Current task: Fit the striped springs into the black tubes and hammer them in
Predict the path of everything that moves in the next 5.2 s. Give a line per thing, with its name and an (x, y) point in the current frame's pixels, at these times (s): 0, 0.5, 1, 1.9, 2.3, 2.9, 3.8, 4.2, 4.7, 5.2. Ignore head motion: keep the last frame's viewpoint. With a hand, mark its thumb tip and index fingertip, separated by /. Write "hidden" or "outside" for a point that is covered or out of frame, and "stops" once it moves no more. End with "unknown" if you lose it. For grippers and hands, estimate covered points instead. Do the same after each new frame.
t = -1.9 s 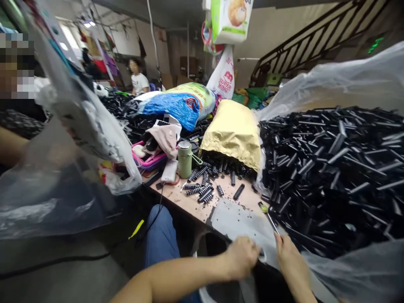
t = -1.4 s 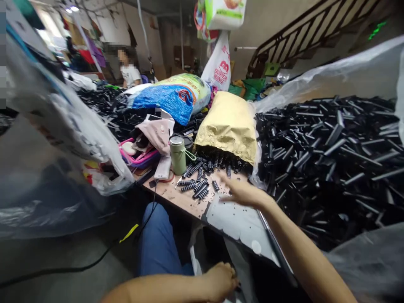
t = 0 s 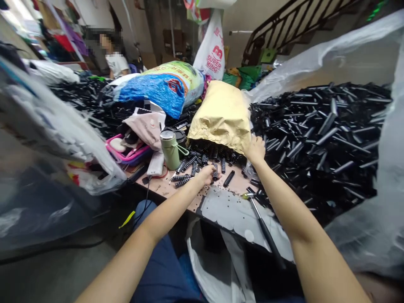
black tube: hidden (240, 168) (233, 194) (241, 219) (243, 219) (247, 219) (252, 222) (243, 216) (235, 220) (232, 216)
striped spring: hidden hidden (225, 184) (221, 198) (227, 203) (228, 205) (230, 197) (233, 206) (230, 219) (228, 216)
right hand: (243, 145)/(250, 138) (245, 165)/(243, 167) (241, 194)/(244, 182) (232, 225)/(245, 205) (231, 232)/(251, 200) (236, 226)/(254, 202) (242, 229)/(259, 208) (233, 231)/(252, 198) (225, 235)/(242, 199) (226, 226)/(238, 197)

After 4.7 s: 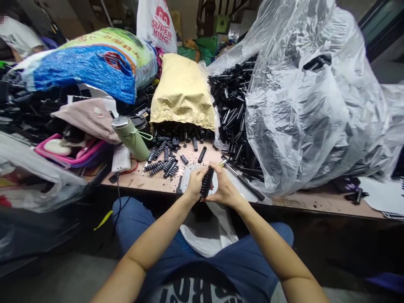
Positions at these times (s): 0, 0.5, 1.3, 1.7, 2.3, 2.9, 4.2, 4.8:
small hammer with yellow-green head: (243, 179) (243, 179) (234, 171) (237, 177) (235, 193) (216, 196) (212, 173) (212, 173)
black tube: (208, 183) (207, 181) (217, 179) (216, 178) (214, 181) (214, 182) hidden hidden
left hand: (209, 165)/(212, 171) (209, 162)/(213, 171) (213, 184)/(217, 178) (212, 181)/(216, 176) (206, 184)/(213, 179) (218, 192)/(217, 178) (162, 168)/(162, 169) (177, 150)/(178, 152)
right hand: (203, 197)/(210, 163) (204, 191)/(209, 164) (241, 179)/(244, 176) (240, 182)/(242, 186) (239, 200)/(240, 202) (218, 204)/(220, 205) (179, 147)/(180, 148) (187, 147)/(186, 144)

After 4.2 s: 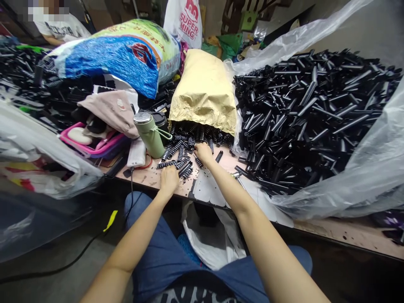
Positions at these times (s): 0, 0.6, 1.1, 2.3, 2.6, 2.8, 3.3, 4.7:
striped spring: hidden (198, 160) (203, 169) (187, 170) (187, 173) (186, 170) (195, 173) (210, 176)
left hand: (177, 170)/(176, 170) (194, 153)/(195, 155) (196, 161)/(195, 168) (191, 169)/(192, 164) (190, 171)/(192, 169) (190, 169)/(191, 162) (198, 173)/(199, 169) (217, 174)/(215, 169)
right hand: (195, 149)/(196, 150) (204, 150)/(203, 147) (212, 173)/(214, 169) (194, 164)/(191, 162) (189, 160)/(186, 156) (192, 165)/(188, 161) (198, 150)/(196, 149) (238, 171)/(239, 171)

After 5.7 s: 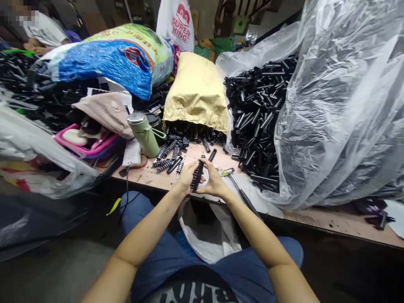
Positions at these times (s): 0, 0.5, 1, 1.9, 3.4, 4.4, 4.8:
small hammer with yellow-green head: (240, 190) (240, 190) (239, 199) (242, 184) (252, 193) stops
black tube: (199, 175) (216, 181) (218, 182) (210, 226) hidden hidden hidden
striped spring: hidden hidden hidden hidden (182, 144) (217, 176) (212, 174)
black tube: hidden hidden hidden hidden (240, 164) (223, 169) (221, 181)
left hand: (201, 160)/(202, 164) (215, 185)/(218, 176) (211, 186)/(217, 180) (199, 184)/(200, 180) (184, 144)/(185, 140) (220, 176)/(218, 178) (220, 174)/(218, 175)
right hand: (196, 189)/(201, 158) (217, 190)/(222, 174) (239, 201)/(240, 207) (243, 186)/(246, 189) (239, 169)/(241, 163) (231, 169)/(218, 173) (217, 194)/(222, 164)

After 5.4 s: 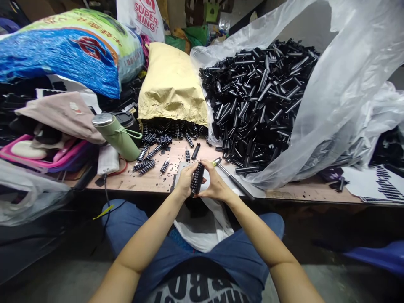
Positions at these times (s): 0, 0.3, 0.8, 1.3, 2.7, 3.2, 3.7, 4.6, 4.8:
small hammer with yellow-green head: (235, 179) (235, 179) (231, 177) (223, 186) (228, 180) stops
striped spring: hidden hidden hidden hidden (165, 144) (190, 162) (193, 174) (196, 182) (196, 181)
black tube: hidden hidden hidden hidden hidden (200, 166) (210, 185) (201, 180) (200, 178)
left hand: (199, 163)/(201, 163) (203, 164)/(205, 165) (202, 182)/(207, 175) (213, 191)/(211, 176) (167, 146)/(168, 143) (204, 163)/(197, 164) (190, 178)/(190, 172) (201, 165)/(203, 168) (202, 164)/(203, 169)
right hand: (195, 197)/(200, 161) (195, 192)/(202, 161) (232, 182)/(234, 181) (225, 193)/(222, 194) (223, 144)/(223, 145) (197, 179)/(197, 158) (204, 197)/(211, 170) (197, 200)/(201, 162) (196, 196)/(200, 163)

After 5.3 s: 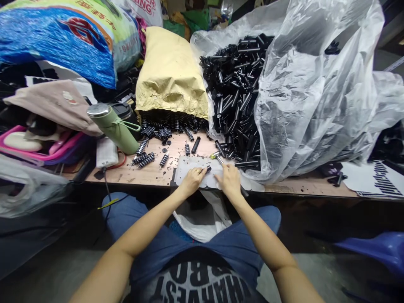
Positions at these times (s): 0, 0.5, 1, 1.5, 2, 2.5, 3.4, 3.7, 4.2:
small hammer with yellow-green head: (222, 165) (227, 178) (216, 174) (222, 168) (235, 179) stops
striped spring: hidden hidden hidden hidden (171, 132) (192, 141) (194, 165) (184, 165) (193, 167)
black tube: hidden hidden hidden hidden hidden (212, 138) (210, 162) (211, 177) (197, 171)
left hand: (203, 176)/(208, 169) (206, 179)/(208, 169) (207, 180)/(211, 174) (164, 127)/(160, 123) (174, 135)/(165, 123) (203, 142)/(199, 143) (193, 169)/(192, 162) (189, 167)/(186, 164) (202, 166)/(200, 166)
right hand: (215, 176)/(219, 166) (228, 184)/(227, 189) (217, 179)/(218, 184) (224, 172)/(228, 174) (224, 131)/(227, 130) (215, 144)/(215, 146) (203, 166)/(209, 158) (207, 183)/(212, 166) (194, 182)/(198, 156)

